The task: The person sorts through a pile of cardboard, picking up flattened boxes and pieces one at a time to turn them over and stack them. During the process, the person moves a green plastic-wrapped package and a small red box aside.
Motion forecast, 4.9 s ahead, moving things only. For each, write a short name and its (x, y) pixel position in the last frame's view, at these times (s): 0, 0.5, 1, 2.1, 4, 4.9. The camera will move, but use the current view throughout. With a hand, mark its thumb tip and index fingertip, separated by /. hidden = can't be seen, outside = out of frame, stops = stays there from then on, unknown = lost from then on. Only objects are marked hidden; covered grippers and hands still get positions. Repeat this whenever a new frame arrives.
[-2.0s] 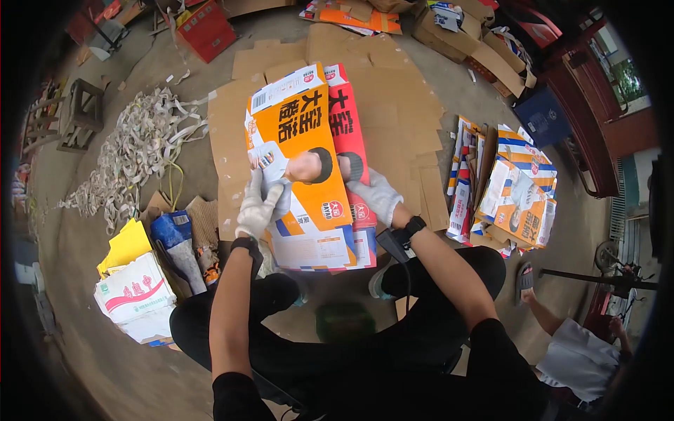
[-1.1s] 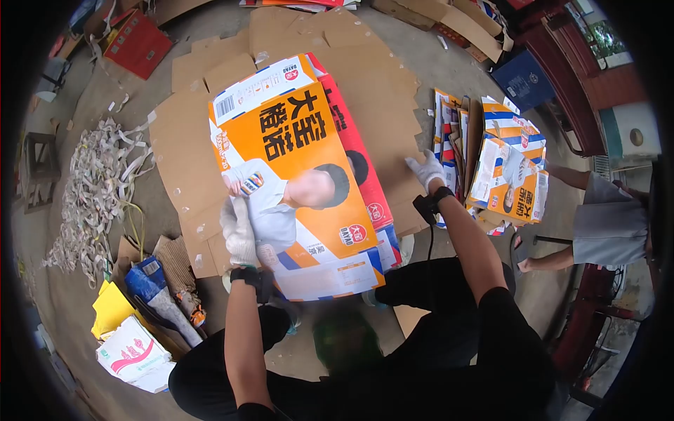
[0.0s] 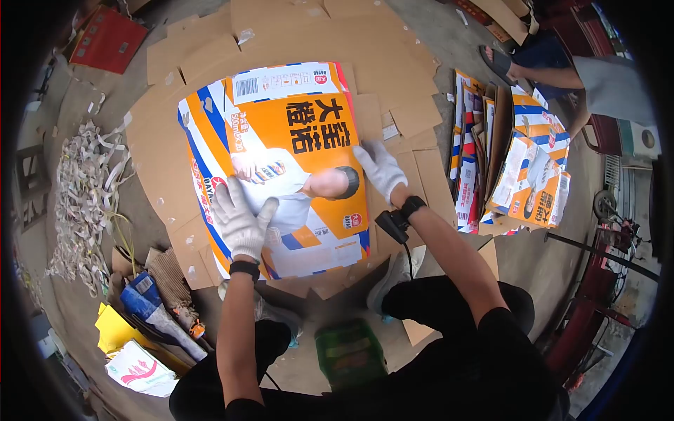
flattened orange drink carton: (279, 174) (275, 169) (271, 168) (263, 177) (295, 202) hidden
left hand: (275, 204)/(228, 179) (275, 190)/(257, 147) (271, 170)/(252, 141) (214, 200)/(210, 193) (255, 274)/(257, 257) unknown
right hand: (357, 150)/(368, 143) (343, 155)/(350, 160) (322, 198)/(306, 163) (296, 182)/(276, 162) (313, 237)/(312, 190) (404, 328)/(366, 306)

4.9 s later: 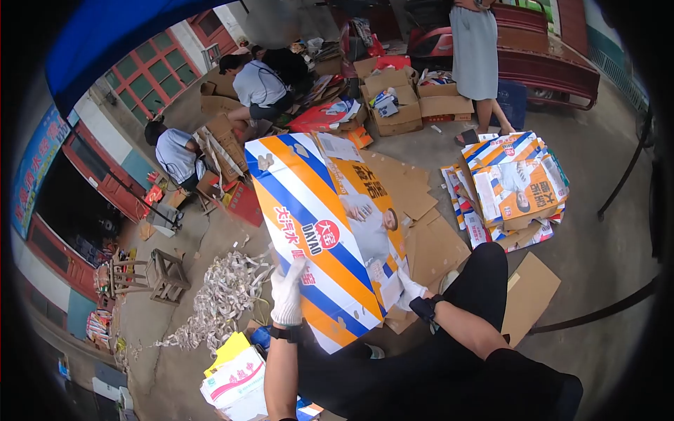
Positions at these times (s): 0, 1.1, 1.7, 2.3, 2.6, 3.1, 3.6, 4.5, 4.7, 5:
stack of flattened printed cartons: (332, 226) (357, 223) (368, 264) (339, 258) (340, 243) (342, 238) (347, 274) (337, 250) (363, 257) (361, 250)
left hand: (300, 259)/(302, 255) (307, 260)/(325, 257) (335, 294)/(337, 289) (280, 284)/(287, 280) (286, 288)/(293, 281) (300, 293)/(314, 288) (317, 297)/(318, 295) (349, 268)/(340, 263) (362, 285)/(364, 284) (364, 281)/(367, 282)
right hand: (396, 266)/(386, 273) (364, 271)/(355, 251) (364, 302)/(361, 290) (402, 255)/(396, 255) (395, 254)/(393, 243) (395, 244)/(390, 239) (402, 258)/(414, 243) (401, 261)/(388, 245) (399, 289)/(389, 265) (386, 281)/(370, 266)

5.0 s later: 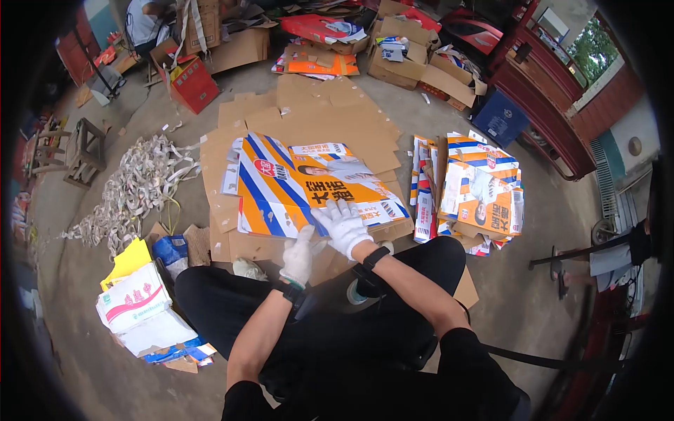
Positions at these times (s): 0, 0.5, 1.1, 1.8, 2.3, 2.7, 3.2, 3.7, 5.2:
stack of flattened printed cartons: (314, 187) (329, 126) (337, 119) (354, 111) (343, 109) (382, 104) (394, 123) (404, 140) (263, 203)
orange drink carton with brown inside: hidden (261, 158) (261, 160) (260, 150) (258, 131) (233, 129) (212, 183) (262, 200) hidden
left hand: (307, 227)/(307, 227) (320, 195)/(325, 193) (236, 207)/(241, 209) (238, 189)/(242, 194) (235, 166)/(236, 177) (198, 166)/(195, 164) (166, 175)/(167, 169) (290, 238)/(294, 225) (268, 233)/(264, 228)
right hand: (329, 235)/(319, 210) (356, 175)/(360, 157) (356, 167)/(362, 161) (373, 166)/(384, 158) (375, 151)/(380, 145) (408, 146)/(413, 141) unknown

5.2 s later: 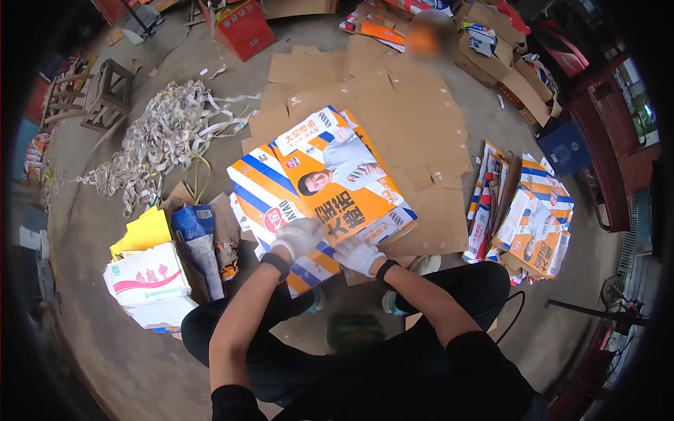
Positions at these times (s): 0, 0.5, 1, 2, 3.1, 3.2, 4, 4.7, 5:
stack of flattened printed cartons: (321, 195) (324, 184) (323, 177) (362, 197) (395, 191) (392, 191) (416, 206) stops
orange drink carton with brown inside: hidden (319, 106) (319, 106) (319, 106) (293, 165) (294, 161) (246, 159) (147, 192) (136, 221)
left hand: (325, 239)/(320, 229) (327, 208)/(324, 186) (313, 168)/(313, 150) (316, 190)/(307, 199) (266, 204)/(258, 208) (268, 203)/(264, 207) (229, 185)/(202, 192) unknown
right hand: (345, 260)/(339, 254) (355, 226)/(350, 208) (364, 185)/(373, 168) (426, 202)/(429, 203) (384, 230)/(382, 208) (384, 231)/(382, 208) (383, 235)/(385, 212) (368, 255)/(365, 217) (309, 315)/(314, 224)

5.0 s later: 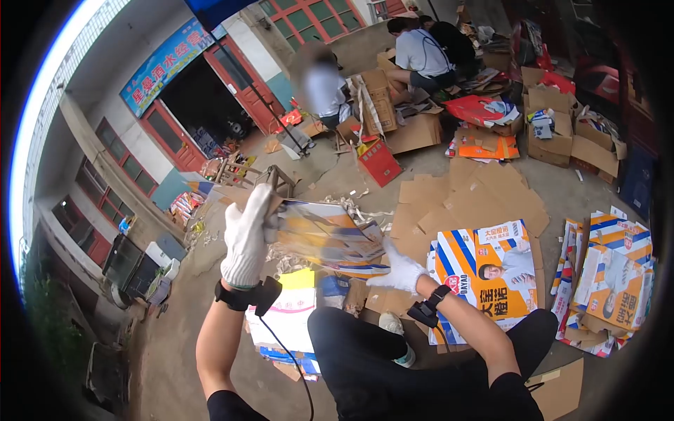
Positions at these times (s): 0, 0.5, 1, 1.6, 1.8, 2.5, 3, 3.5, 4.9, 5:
orange drink carton with brown inside: (311, 237) (356, 199) (437, 127) (433, 185) (421, 204) (399, 197) (409, 182) (415, 192) (478, 282) (476, 283)
left hand: (263, 188)/(273, 205) (240, 121)/(272, 117) (369, 233)/(383, 236) (345, 235)/(369, 225) (364, 247)/(384, 242) (389, 293)/(392, 273) (387, 250)/(375, 251) (360, 233)/(364, 231) (464, 287)/(464, 270) (465, 286)/(465, 272)
right hand: (374, 277)/(384, 239) (386, 246)/(391, 239) (488, 167)/(491, 145) (492, 237)/(484, 225) (457, 256)/(449, 247) (435, 283)/(432, 287) (453, 268)/(452, 280) (518, 243)/(493, 245) (490, 304)/(493, 279) (489, 305)/(493, 281)

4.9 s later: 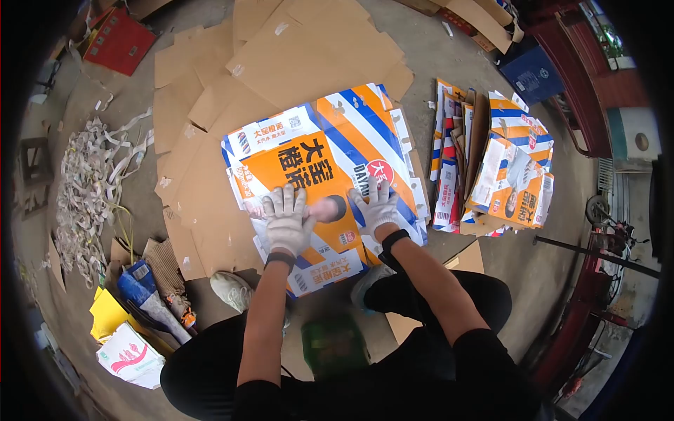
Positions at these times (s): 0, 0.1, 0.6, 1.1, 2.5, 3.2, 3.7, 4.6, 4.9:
orange drink carton with brown inside: (321, 184) (316, 183) (322, 193) (341, 187) stops
red drink carton with brown inside: (211, 179) (211, 179) (211, 179) (193, 190) hidden (464, 411) hidden hidden hidden
left hand: (311, 219)/(300, 192) (310, 214)/(300, 189) (233, 213)/(210, 219) (210, 230)/(215, 230) outside outside outside/(105, 392) unknown
right hand: (361, 231)/(353, 189) (357, 227)/(349, 187) (358, 217)/(344, 172) (360, 219)/(348, 172) (314, 286)/(258, 240) (510, 381)/(529, 344) unknown

